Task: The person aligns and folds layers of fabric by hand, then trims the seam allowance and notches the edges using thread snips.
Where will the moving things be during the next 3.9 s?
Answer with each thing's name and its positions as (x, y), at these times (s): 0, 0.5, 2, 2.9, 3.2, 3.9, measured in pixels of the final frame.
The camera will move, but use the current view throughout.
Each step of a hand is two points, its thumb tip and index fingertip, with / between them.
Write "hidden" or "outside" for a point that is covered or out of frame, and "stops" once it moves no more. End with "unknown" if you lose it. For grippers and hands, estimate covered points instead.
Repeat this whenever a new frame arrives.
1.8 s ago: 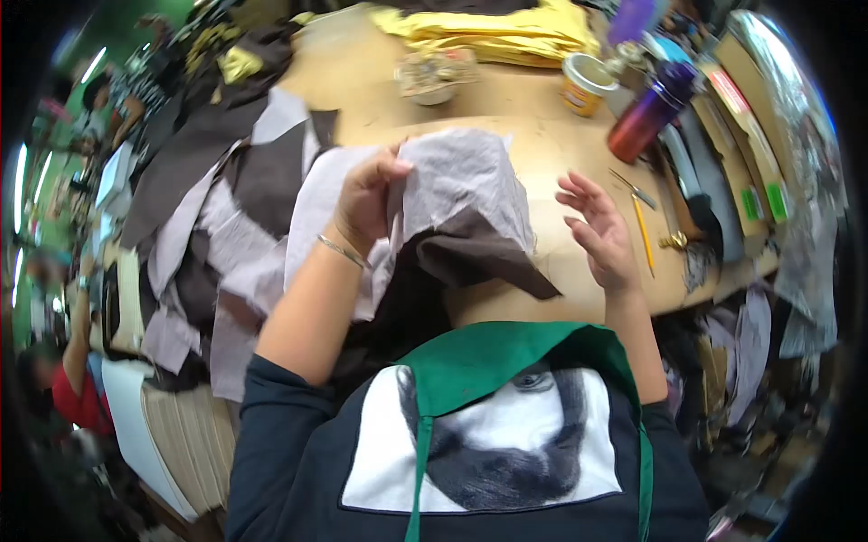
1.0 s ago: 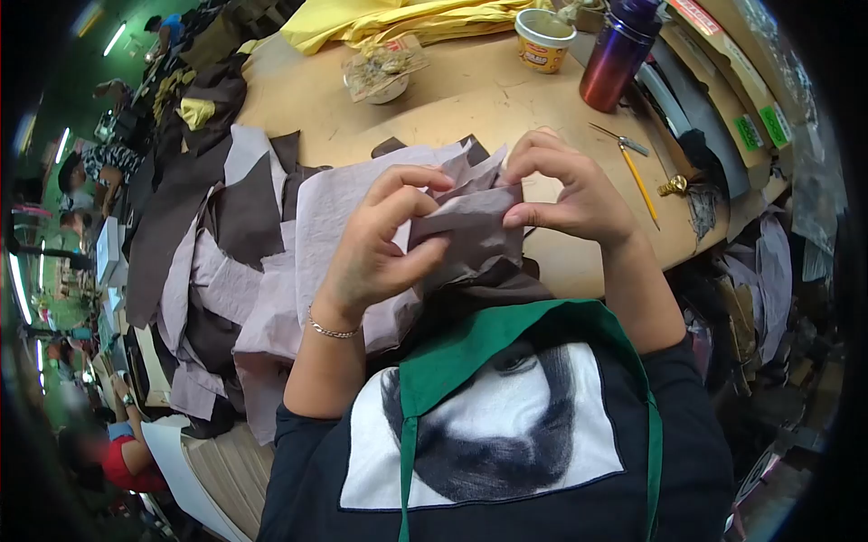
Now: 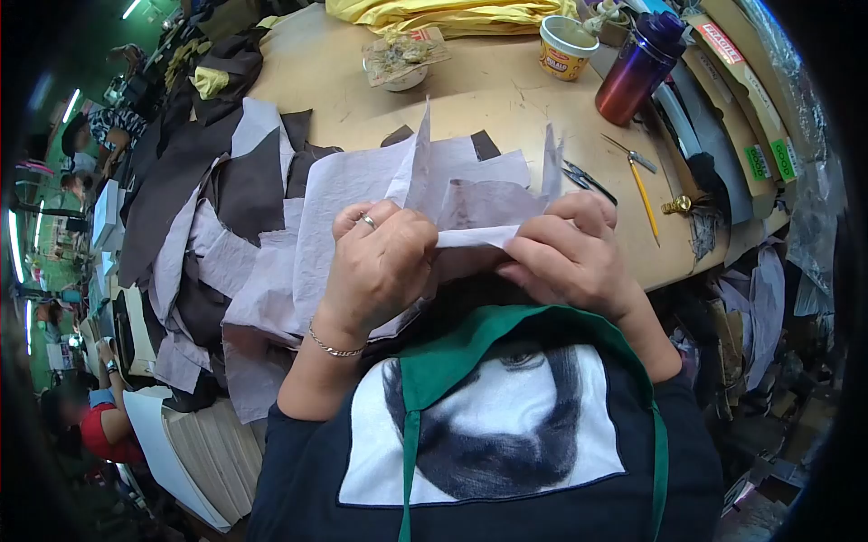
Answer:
lilac and dark brown sewn garment: (441, 224) (424, 224) (404, 245) (355, 266) (309, 260) (309, 317)
left hand: (424, 246)/(428, 245) (413, 261)/(397, 240) (334, 234)/(313, 244) (419, 330)/(422, 303) (287, 270)/(262, 268) (198, 306)/(208, 229)
right hand: (521, 264)/(519, 255) (601, 271)/(596, 259) (535, 207)/(540, 200) (490, 158)/(489, 129) (452, 228)/(458, 190) (300, 269)/(226, 204)

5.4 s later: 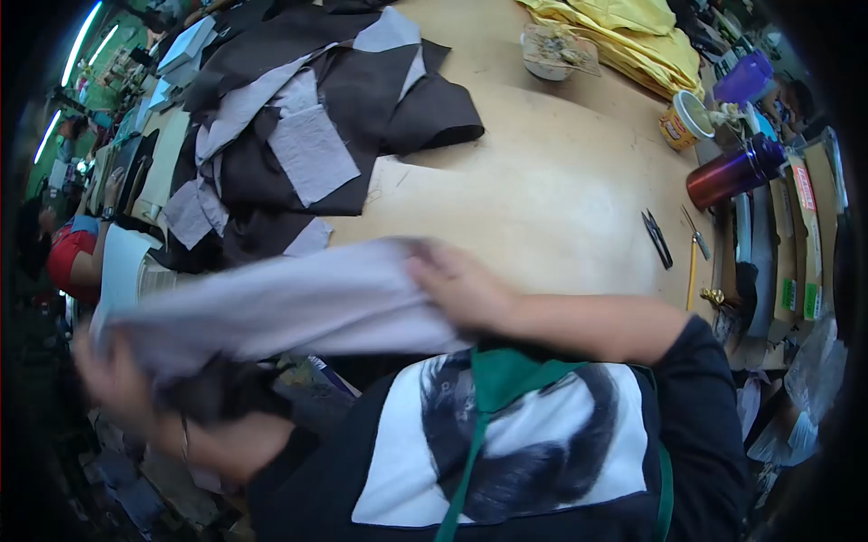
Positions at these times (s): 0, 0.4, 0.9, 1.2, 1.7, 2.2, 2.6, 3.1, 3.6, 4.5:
lilac and dark brown sewn garment: (264, 318) (469, 185) (485, 173) (471, 179) (449, 189) (449, 189) (449, 189) (476, 188) (466, 188) (470, 181)
left hand: (111, 321)/(104, 320) (455, 124)/(445, 116) (553, 263)/(570, 201) unknown
right hand: (405, 261)/(403, 247) (638, 227)/(633, 211) (599, 278)/(629, 245) (581, 259)/(589, 234) (623, 266)/(628, 262) (564, 265)/(563, 238) (567, 263)/(564, 244) (609, 260)/(617, 251) (598, 250)/(596, 254) (604, 250)/(603, 254)

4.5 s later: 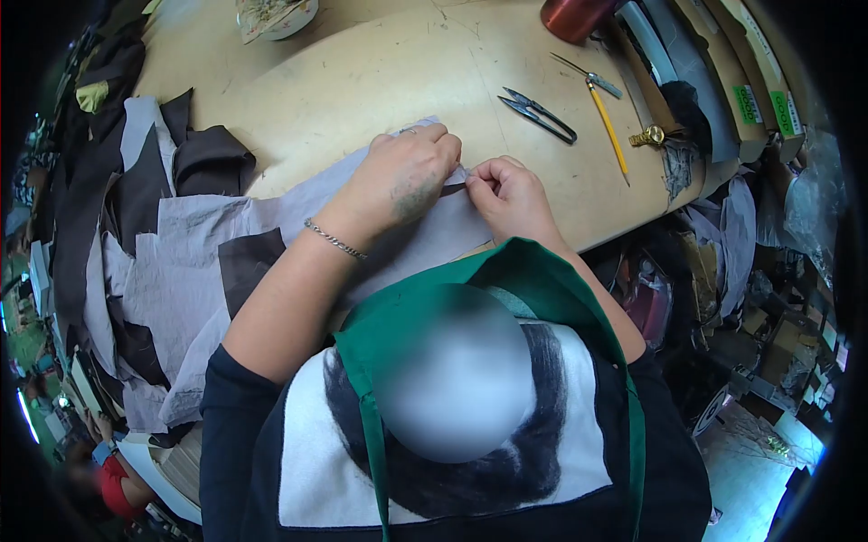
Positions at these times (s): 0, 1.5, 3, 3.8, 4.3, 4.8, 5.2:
lilac and dark brown sewn garment: (264, 244) (270, 261) (272, 256) (236, 276) (260, 273) stops
left hand: (446, 169)/(438, 160) (452, 236)/(443, 158) (450, 232)/(448, 150) (358, 257)/(336, 178) (433, 277)/(438, 233) (434, 281)/(442, 239) (433, 278)/(438, 242)
right hand: (471, 181)/(474, 184) (483, 203)/(467, 185) (502, 192)/(482, 171) (466, 206)/(443, 194) (445, 192)/(424, 189) (434, 196)/(398, 198) (417, 193)/(362, 187)

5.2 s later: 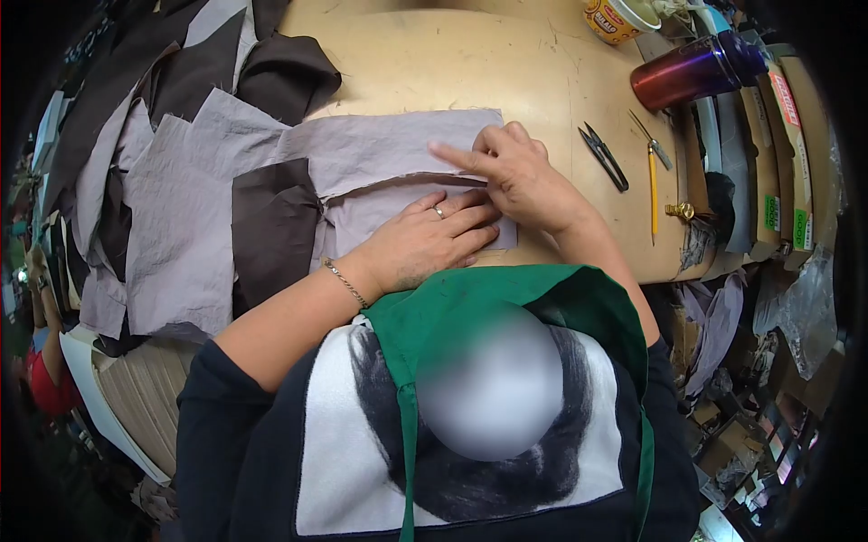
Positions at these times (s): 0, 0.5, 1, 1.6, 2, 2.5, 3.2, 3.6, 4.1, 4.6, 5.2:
black thread snips: (605, 157) (607, 159) (511, 167) (493, 158) (472, 173) (412, 164) (427, 154) (441, 168) (376, 178) (354, 179) (347, 175)
right hand: (488, 180)/(443, 153) (599, 173)/(620, 158) (530, 182)/(510, 152) (516, 175)/(489, 145) (501, 187)/(471, 160) (446, 173)/(409, 151) (464, 166)/(424, 142) (477, 178)/(439, 154) (413, 181)/(375, 165) (392, 177)/(352, 166) (389, 171)/(350, 160)

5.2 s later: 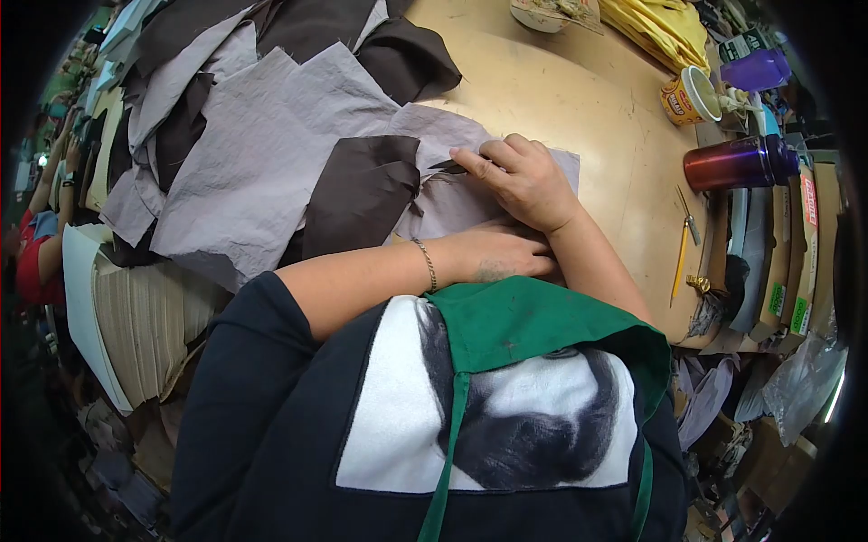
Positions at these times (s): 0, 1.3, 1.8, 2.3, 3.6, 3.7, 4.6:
black thread snips: (452, 167) (447, 181) (453, 164) (525, 144) (655, 214) stops
left hand: (537, 282)/(550, 270) (540, 295)/(558, 285) (524, 300)/(532, 288) (536, 300)/(562, 282) (525, 254)/(556, 179) stops
right hand: (483, 176)/(456, 155) (474, 194)/(449, 171) (472, 180)/(459, 150) (531, 164)/(533, 133) (584, 235)/(580, 223) (578, 234)/(571, 222) (572, 231)/(559, 219)

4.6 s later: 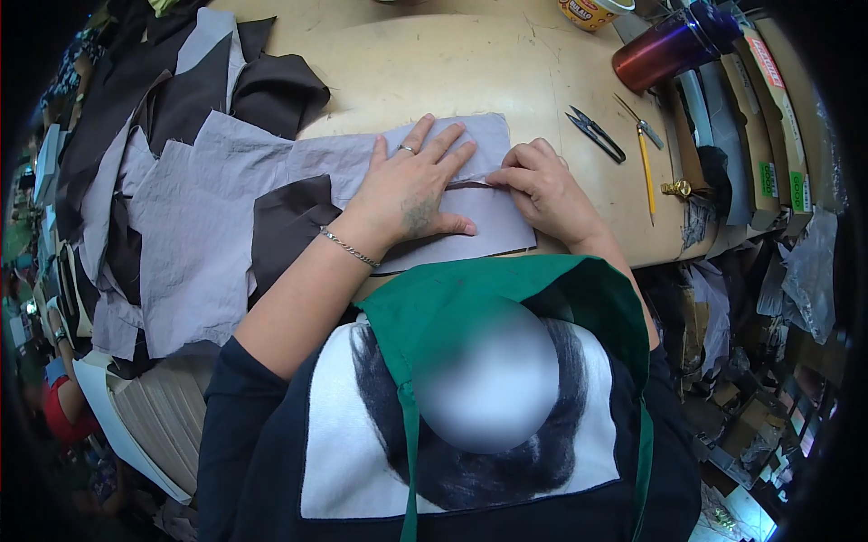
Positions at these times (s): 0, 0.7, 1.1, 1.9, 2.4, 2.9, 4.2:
lilac and dark brown sewn garment: (298, 207) (299, 208) (299, 208) (292, 215) (291, 213) (289, 214) (274, 216)
left hand: (466, 233)/(468, 143) (465, 232)/(467, 143) (467, 234)/(469, 142) (445, 224)/(444, 147) (443, 225)/(443, 146) unknown
right hand: (508, 190)/(488, 182) (479, 197)/(459, 190) (500, 195)/(480, 190) (489, 190)/(471, 187) (482, 190)/(458, 190) (476, 192)/(449, 192) (459, 200)/(436, 195)

